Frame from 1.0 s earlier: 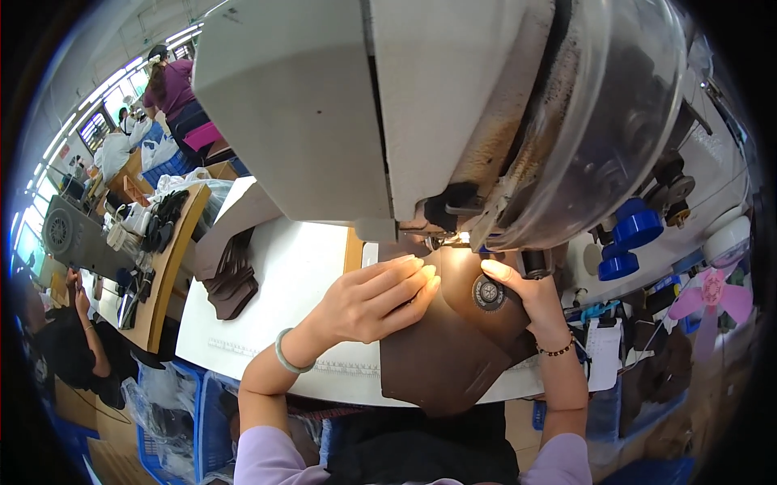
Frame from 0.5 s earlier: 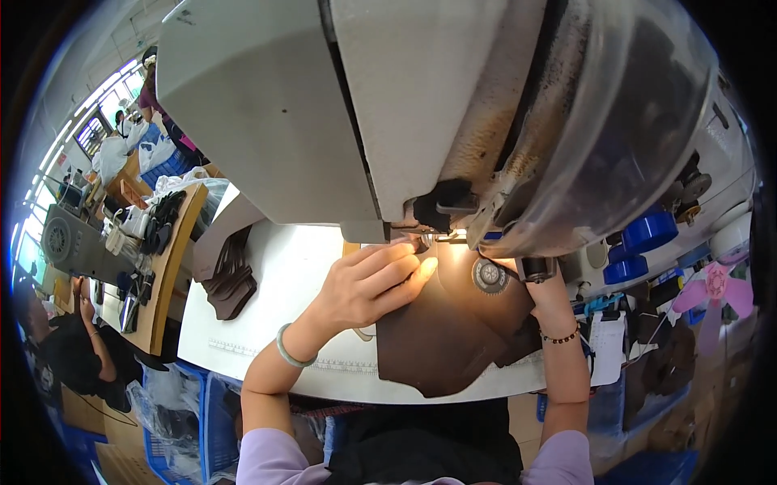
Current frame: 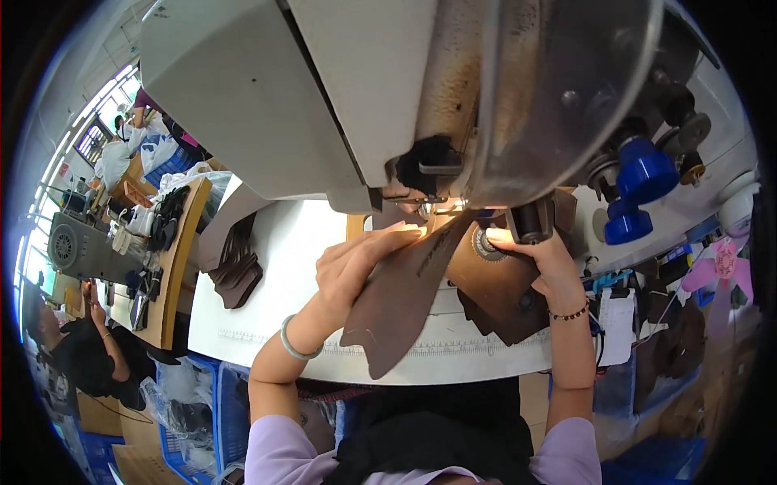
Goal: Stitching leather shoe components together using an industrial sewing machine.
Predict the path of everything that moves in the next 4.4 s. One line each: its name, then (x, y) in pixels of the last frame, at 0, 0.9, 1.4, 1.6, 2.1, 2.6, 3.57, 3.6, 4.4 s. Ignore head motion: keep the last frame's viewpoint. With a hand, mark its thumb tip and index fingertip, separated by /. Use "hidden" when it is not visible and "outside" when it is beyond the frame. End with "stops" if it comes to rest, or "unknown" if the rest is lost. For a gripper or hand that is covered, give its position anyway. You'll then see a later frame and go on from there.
brown leather shoe upper with round dial: (443, 269) (451, 284) (450, 278) (451, 271) (439, 266) (429, 264) (437, 245) stops
left hand: (402, 260)/(405, 232) (405, 277)/(432, 248) (406, 277)/(428, 244) (401, 275)/(429, 242) (406, 275)/(423, 240) (388, 271)/(411, 236) (412, 294)/(432, 272) (411, 295)/(432, 272) (421, 291)/(435, 276)
right hand: (493, 242)/(491, 213) (498, 225)/(508, 203) (500, 216)/(504, 176) (497, 217)/(504, 177) (498, 222)/(498, 199) (500, 232)/(498, 212) (477, 289)/(469, 279) (471, 291)/(461, 278) (468, 282)/(461, 279)

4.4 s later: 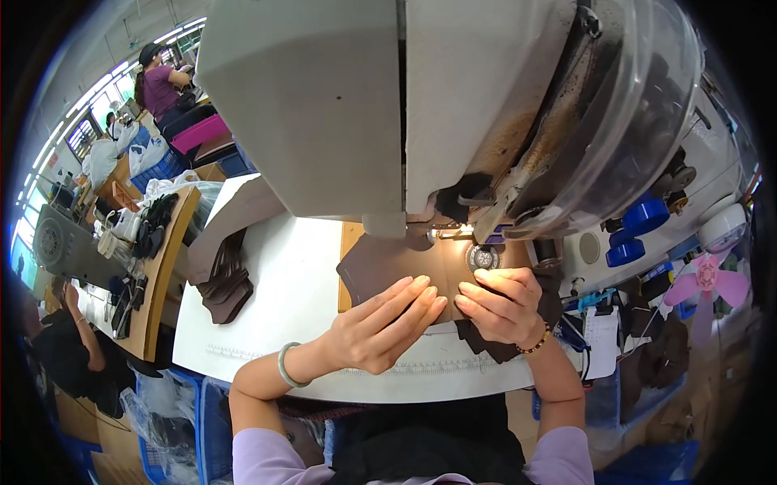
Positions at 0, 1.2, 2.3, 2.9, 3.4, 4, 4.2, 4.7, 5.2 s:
brown leather shoe upper with round dial: (435, 267) (438, 257) (440, 256) (443, 254) (445, 256) (450, 251) (446, 248) (436, 241) (430, 238)
left hand: (421, 311)/(436, 297) (415, 296)/(426, 280) (412, 284)/(426, 276) (413, 272)/(426, 265) (414, 274)/(427, 267) (420, 272)/(414, 270) (419, 275)/(417, 269) (419, 267)/(419, 257) (416, 261)/(419, 250)
right hand: (465, 302)/(459, 300) (460, 287)/(456, 281) (459, 286)/(449, 282) (456, 280)/(459, 272) (500, 225)/(493, 229) (492, 226)/(487, 219) (492, 232)/(497, 240) (486, 236)/(489, 235) (484, 209)/(479, 216)

